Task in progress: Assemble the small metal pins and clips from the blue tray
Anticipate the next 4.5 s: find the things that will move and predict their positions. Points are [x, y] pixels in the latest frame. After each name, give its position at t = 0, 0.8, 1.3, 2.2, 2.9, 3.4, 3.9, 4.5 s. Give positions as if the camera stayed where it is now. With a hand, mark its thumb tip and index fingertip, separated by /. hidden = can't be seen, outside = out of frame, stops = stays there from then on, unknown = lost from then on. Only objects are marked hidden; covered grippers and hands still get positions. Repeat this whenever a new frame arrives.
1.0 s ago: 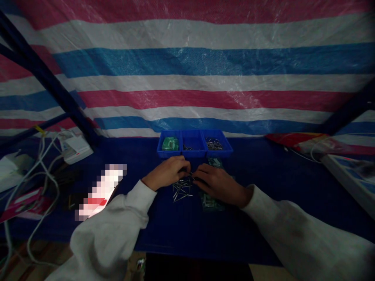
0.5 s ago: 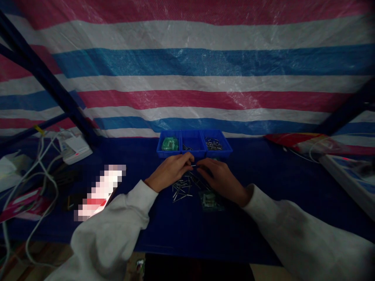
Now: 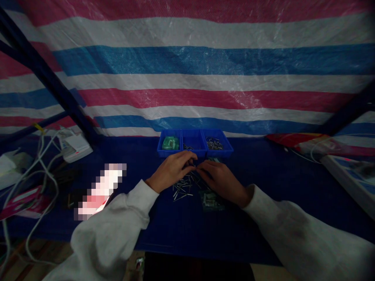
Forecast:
small metal pin: [195, 166] [196, 166] [197, 163] [198, 164] [215, 145] hidden hidden hidden
right hand: [199, 171]/[196, 173] [199, 172]/[197, 176] [198, 168]/[196, 169] [200, 167]/[198, 169] [218, 144]/[217, 149] [214, 158]/[216, 163] [207, 177]/[206, 176] [208, 201]/[209, 189]

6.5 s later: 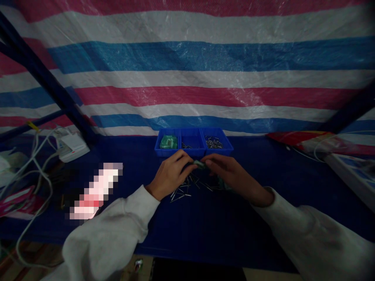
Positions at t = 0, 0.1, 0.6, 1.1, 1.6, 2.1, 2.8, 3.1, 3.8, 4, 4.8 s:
green circuit board in clear bag: [199, 164] [199, 163] [202, 163] [202, 165] [200, 164] [199, 161] [199, 158] [190, 143] [170, 140] stops
left hand: [196, 167]/[195, 165] [196, 166]/[193, 166] [191, 164]/[201, 155] [195, 169]/[201, 161] [193, 166]/[198, 161] [194, 164]/[195, 157] [197, 169]/[200, 154] [183, 152]/[189, 140] [172, 148]/[176, 144] [177, 150]/[182, 141] [182, 155]/[187, 149]
right hand: [205, 164]/[201, 165] [204, 164]/[200, 166] [204, 165]/[203, 165] [205, 165]/[204, 153] [204, 167]/[203, 157] [204, 165]/[203, 173] [206, 153]/[208, 167] [198, 142]/[192, 148] [194, 175]/[193, 173] [196, 184]/[193, 175] [199, 169]/[192, 171]

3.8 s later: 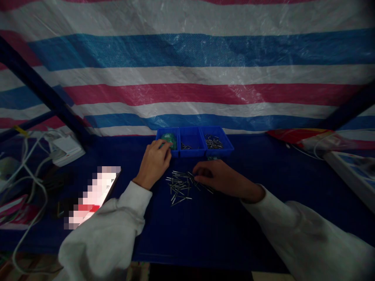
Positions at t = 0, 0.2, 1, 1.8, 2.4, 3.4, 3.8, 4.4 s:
small metal pin: hidden hidden hidden [197, 165] [195, 165] [191, 158] [194, 165] [199, 143]
left hand: [171, 151]/[175, 145] [176, 153]/[181, 144] [182, 158]/[186, 151] [198, 176]/[195, 170] [193, 167]/[194, 168] [189, 165]/[195, 156] [193, 166]/[197, 167] [187, 159]/[188, 157]
right hand: [194, 178]/[193, 176] [196, 186]/[193, 177] [199, 171]/[192, 174] [199, 161]/[196, 163] [198, 168]/[194, 167] [194, 168]/[194, 163] [196, 168]/[193, 168] [201, 146]/[201, 150]

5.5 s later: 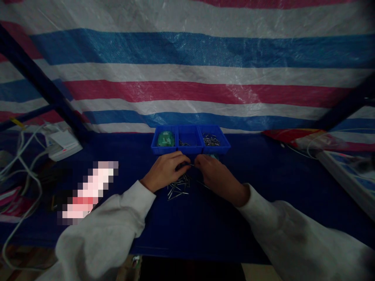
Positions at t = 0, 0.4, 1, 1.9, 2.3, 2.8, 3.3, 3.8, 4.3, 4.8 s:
small metal pin: [192, 165] [192, 164] [192, 162] [190, 160] [190, 162] [191, 156] [199, 142] hidden hidden hidden
left hand: [190, 167]/[191, 164] [191, 167]/[191, 166] [188, 160]/[193, 161] [188, 160]/[194, 152] [187, 162]/[193, 159] [191, 159]/[192, 156] [184, 152]/[185, 146] [179, 153]/[184, 149] [180, 156]/[185, 154] [189, 165]/[191, 166]
right hand: [204, 167]/[196, 168] [197, 164]/[194, 169] [194, 165]/[193, 171] [192, 166]/[189, 168] [192, 166]/[190, 169] [194, 163]/[191, 159] [209, 147]/[205, 153] [193, 172]/[194, 169] [196, 172]/[194, 174] [197, 164]/[193, 166]

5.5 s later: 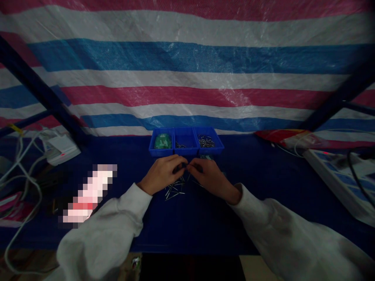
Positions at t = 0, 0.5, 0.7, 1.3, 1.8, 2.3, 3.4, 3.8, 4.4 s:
small metal pin: [187, 165] [189, 162] [188, 163] [184, 164] [186, 162] [205, 141] hidden hidden hidden
left hand: [184, 169]/[189, 165] [186, 165]/[191, 163] [186, 164]/[190, 161] [185, 163]/[189, 162] [186, 164]/[187, 160] [178, 158]/[180, 151] [180, 163]/[185, 160] [186, 170]/[187, 166] [185, 164]/[188, 163]
right hand: [188, 166]/[189, 173] [188, 166]/[185, 168] [188, 167]/[188, 177] [184, 170]/[184, 171] [188, 166]/[186, 168] [207, 143]/[207, 145] [196, 162]/[190, 162] [190, 165]/[188, 167] [187, 166]/[189, 170]

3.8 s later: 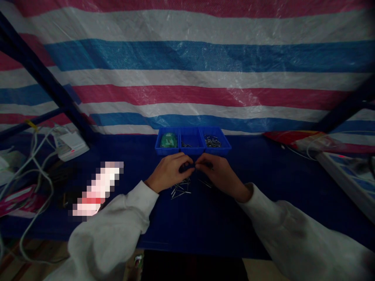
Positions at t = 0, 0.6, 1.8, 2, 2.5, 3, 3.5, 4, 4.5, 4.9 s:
small metal pin: [195, 165] [193, 164] [193, 163] [194, 160] [193, 164] [194, 160] [197, 143] hidden hidden hidden
left hand: [193, 169]/[193, 165] [192, 163]/[194, 162] [193, 163]/[195, 162] [192, 162]/[198, 158] [192, 165]/[195, 164] [194, 161]/[192, 162] [177, 145]/[177, 141] [184, 161]/[190, 156] [186, 182]/[187, 164] [181, 202]/[184, 165]
right hand: [197, 165]/[195, 166] [193, 165]/[195, 169] [193, 168]/[193, 171] [194, 166]/[196, 171] [194, 167]/[196, 171] [197, 164]/[193, 163] [198, 146]/[198, 147] [213, 168]/[209, 166] [217, 172]/[211, 164] [213, 191]/[207, 165]

